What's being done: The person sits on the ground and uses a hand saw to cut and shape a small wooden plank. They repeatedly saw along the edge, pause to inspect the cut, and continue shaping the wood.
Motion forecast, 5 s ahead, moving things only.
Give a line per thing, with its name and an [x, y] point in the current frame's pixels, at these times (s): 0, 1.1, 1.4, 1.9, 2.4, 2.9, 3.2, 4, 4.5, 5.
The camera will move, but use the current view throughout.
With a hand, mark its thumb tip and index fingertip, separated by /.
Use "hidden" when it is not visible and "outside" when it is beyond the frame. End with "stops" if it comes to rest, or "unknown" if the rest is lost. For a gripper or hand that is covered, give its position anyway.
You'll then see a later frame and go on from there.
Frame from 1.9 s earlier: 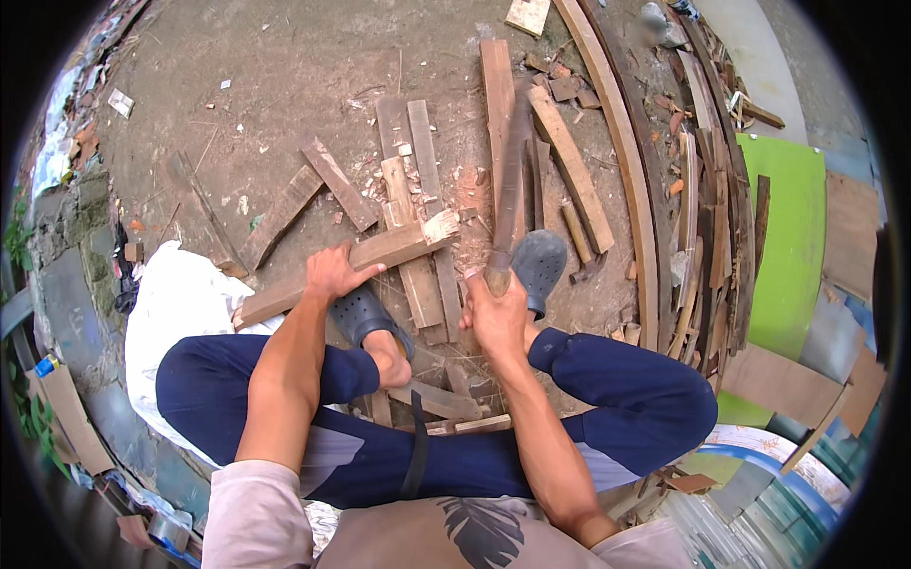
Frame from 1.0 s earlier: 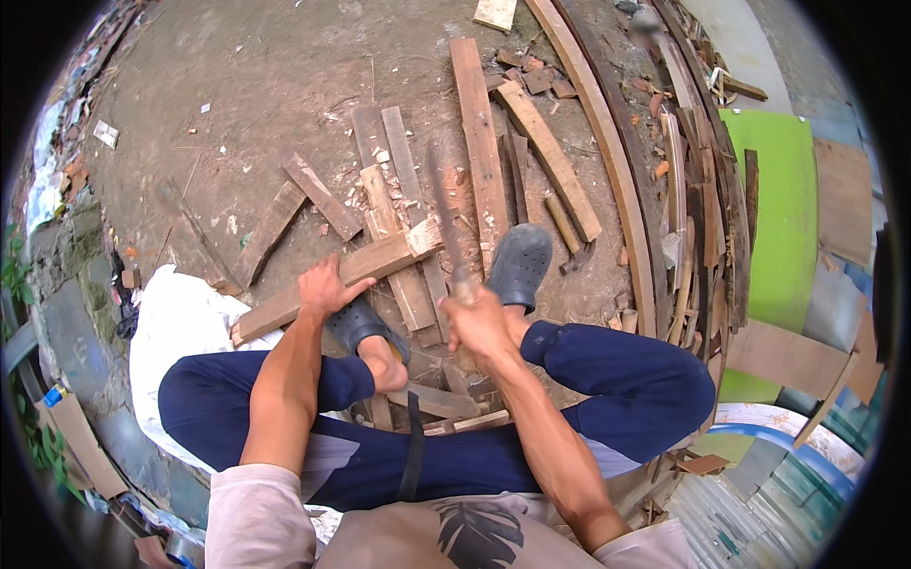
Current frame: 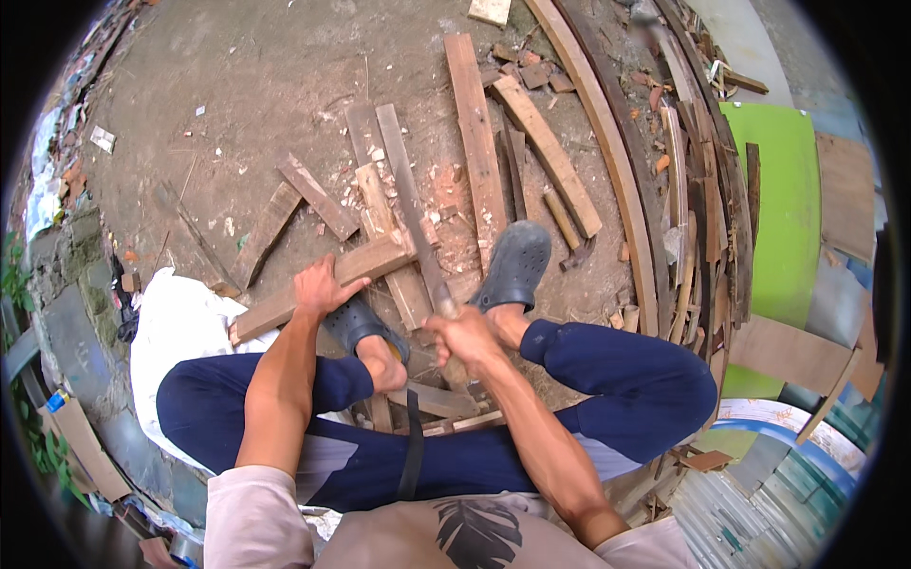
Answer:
machete with wooden handle: [424, 253] [463, 222] [444, 239] [452, 268] [426, 254] [480, 207] [476, 207] [433, 276] [436, 245] [518, 200]
right hand: [427, 313]/[432, 320] [433, 300]/[441, 304] [427, 312]/[434, 314] [437, 303]/[445, 307] [423, 313]/[431, 317] [439, 301]/[444, 301] [441, 305]/[447, 303] [441, 315]/[447, 309] [432, 319]/[438, 318] [454, 296]/[460, 293]

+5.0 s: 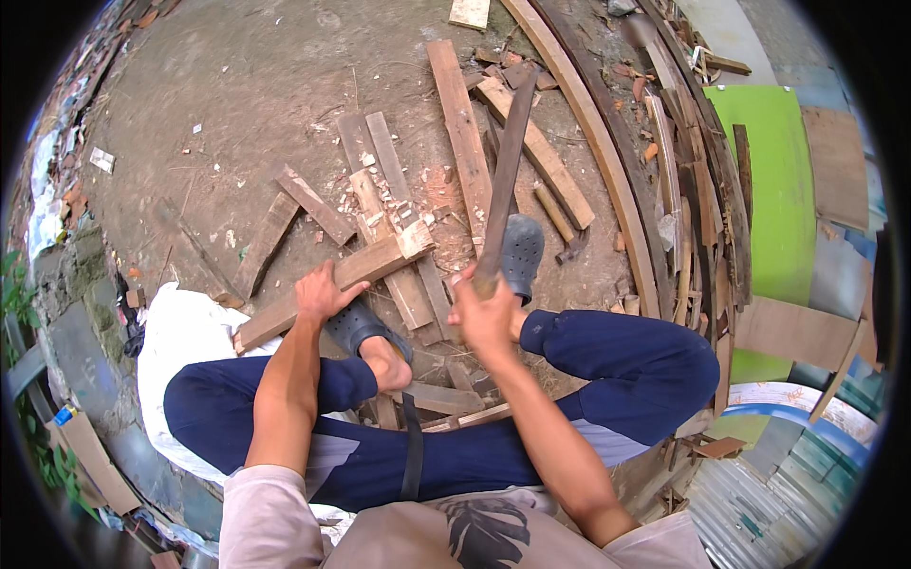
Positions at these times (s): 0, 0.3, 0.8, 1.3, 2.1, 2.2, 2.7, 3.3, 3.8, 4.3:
machete with wooden handle: [503, 192] [456, 209] [422, 264] [445, 222] [422, 273] [419, 271] [403, 242] [435, 213] [420, 271] [414, 263]
right hand: [448, 290]/[454, 287] [434, 303]/[439, 298] [426, 324]/[429, 318] [431, 310]/[435, 306] [419, 322]/[422, 321] [412, 322]/[416, 320] [397, 296]/[407, 298] [433, 301]/[439, 293] [431, 307]/[437, 296] [433, 320]/[443, 306]

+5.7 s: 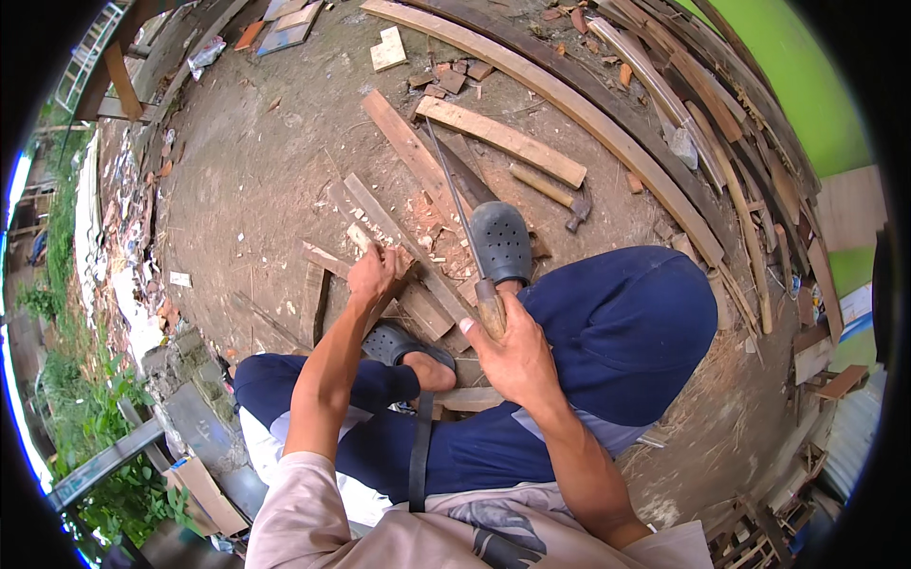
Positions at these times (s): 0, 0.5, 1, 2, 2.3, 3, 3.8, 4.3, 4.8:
machete with wooden handle: [465, 232] [457, 230] [446, 244] [375, 207] [240, 232] [210, 306] [232, 330] stops
wooden plank with notched end: [359, 313] [361, 315] [368, 318] [375, 277] [352, 308] [313, 264] [304, 280] [310, 273] [314, 270]
left hand: [398, 254]/[378, 250] [411, 252]/[399, 246] [415, 251]/[397, 240] [354, 325]/[343, 281] [306, 395]/[316, 321] [217, 291]/[244, 255] [192, 312]/[236, 270] [203, 303]/[246, 266] [212, 303]/[251, 265]
right hand: [466, 321]/[486, 305] [464, 324]/[484, 312] [459, 323]/[474, 310] [412, 327]/[434, 306] [297, 386]/[307, 318] [292, 401]/[307, 371] [297, 405]/[307, 370] [295, 408]/[304, 375] [300, 410]/[313, 381]

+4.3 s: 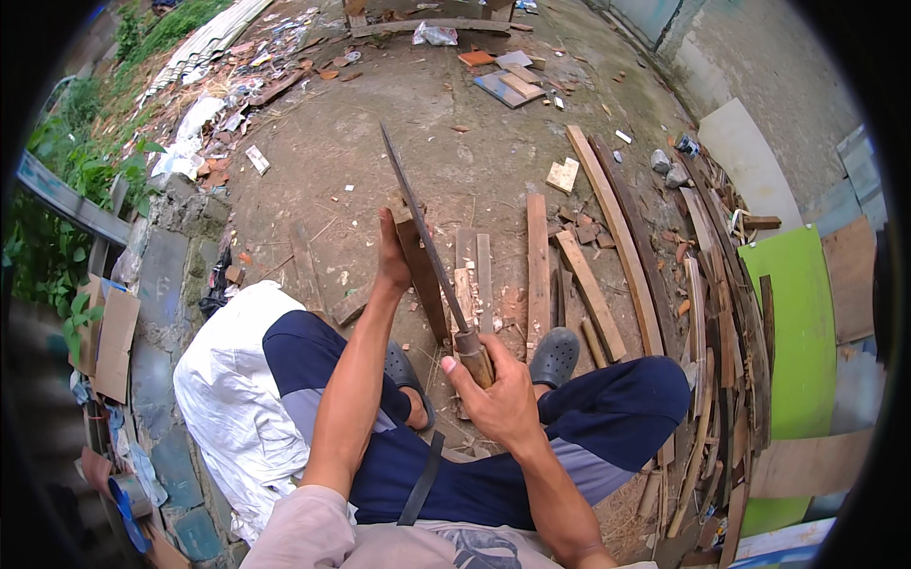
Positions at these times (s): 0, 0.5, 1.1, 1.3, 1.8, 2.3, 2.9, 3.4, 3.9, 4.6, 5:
machete with wooden handle: [436, 259] [438, 258] [484, 290] [498, 312] [502, 326] [487, 291] [497, 249] [602, 232] [592, 261] [606, 219] [588, 214]
wooden plank with notched end: [421, 273] [424, 273] [449, 281] [452, 290] [451, 282] [438, 282] [443, 274] [482, 261] [490, 256] [523, 277] [497, 289]
left hand: [374, 209]/[424, 224] [376, 217]/[424, 227] [394, 219]/[403, 186] [546, 143]/outside [512, 195]/[524, 151] [411, 212]/[423, 199] [397, 178]/[398, 157] [456, 256]/[428, 256] [470, 322]/[437, 299] [472, 381]/[474, 371] [485, 384]/[482, 361]
right hand: [447, 362]/[464, 344] [450, 365]/[468, 353] [488, 400]/[503, 390] [500, 409]/[516, 411] [504, 410]/[522, 407] [532, 387]/[543, 367] [578, 318]/[579, 299] [608, 314]/[621, 297] [602, 326]/[617, 312] [549, 256]/[561, 276] [534, 267]/[540, 259]

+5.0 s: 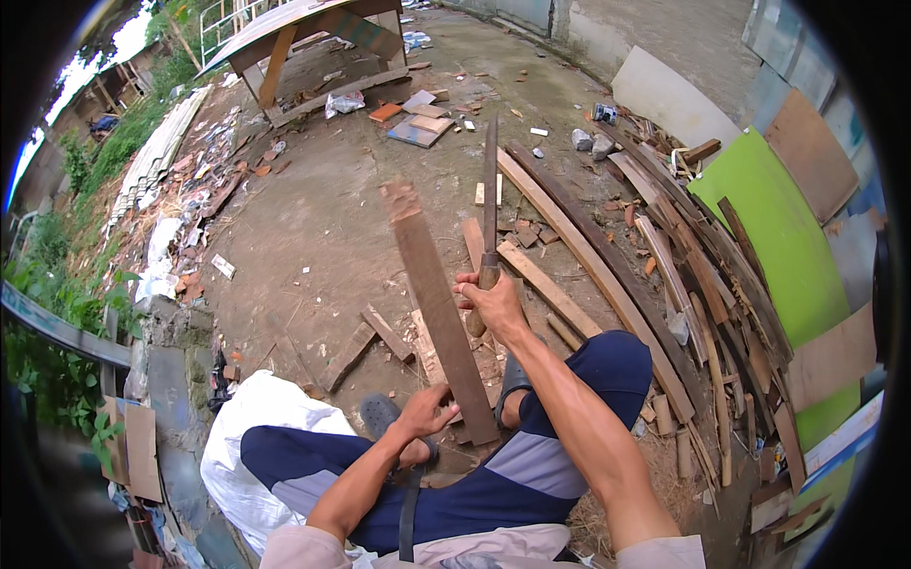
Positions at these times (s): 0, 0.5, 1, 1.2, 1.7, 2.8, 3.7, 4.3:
machete with wooden handle: [490, 220] [497, 308] [474, 339] [468, 323] [467, 234] [483, 260] [505, 250] [500, 255]
wooden plank with notched end: [443, 316] [418, 394] [420, 393] [426, 383] [445, 368] [451, 390] [466, 384] [467, 385]
small pale wood chunk: hidden hidden hidden hidden hidden [451, 347] [462, 343] [404, 323]
left hand: [459, 403]/[455, 384] [413, 386]/[407, 401] [388, 336]/[370, 344] [407, 328]/[383, 330] [464, 349]/[427, 307] [437, 347]/[425, 335] [449, 340]/[439, 326] [461, 343]/[464, 335]
right hand: [456, 286]/[463, 277] [509, 361]/[518, 359] [489, 383]/[501, 379] [479, 369]/[490, 366] [444, 310]/[451, 286] [464, 341]/[470, 325] [483, 330]/[493, 315] [489, 335]/[495, 325]

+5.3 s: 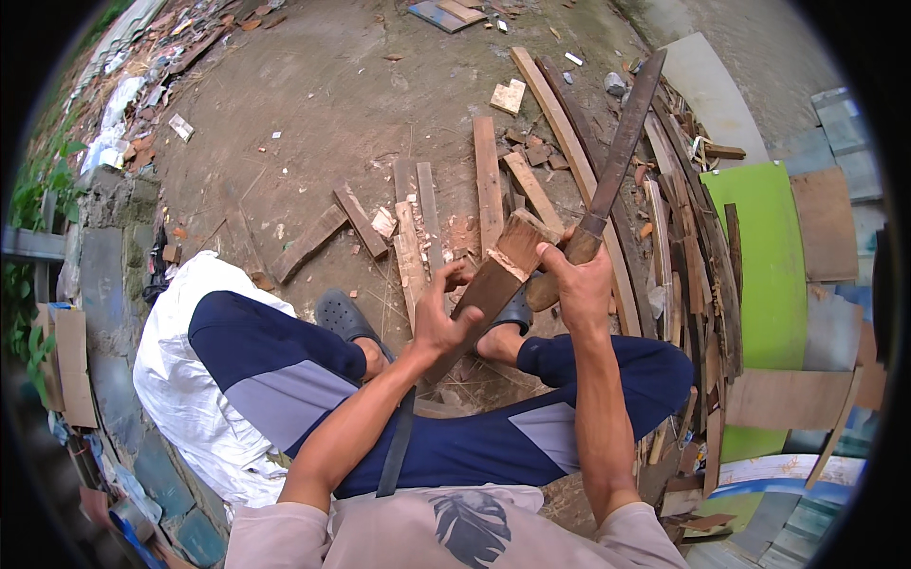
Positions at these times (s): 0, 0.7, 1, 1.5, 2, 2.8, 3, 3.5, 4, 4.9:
machete with wooden handle: [611, 178] [571, 201] [468, 249] [444, 271] [441, 265] [444, 284] [451, 244] [437, 276] [441, 261] [437, 275]
wooden plank with notched end: [481, 296] [367, 258] [350, 283] [355, 291] [361, 299] stops
left hand: [486, 306]/[462, 263] [387, 278]/[386, 231] [366, 299]/[359, 260] [380, 296]/[367, 265] [393, 307]/[365, 285] [399, 298]/[373, 274] stops
right hand: [541, 246]/[559, 241] [540, 259]/[548, 271] [460, 299]/[470, 309] [443, 312]/[457, 317] [436, 307]/[448, 315] [451, 318]/[461, 318] [450, 303]/[457, 303] [443, 312]/[453, 317] [444, 307]/[452, 310] [441, 317]/[447, 325]

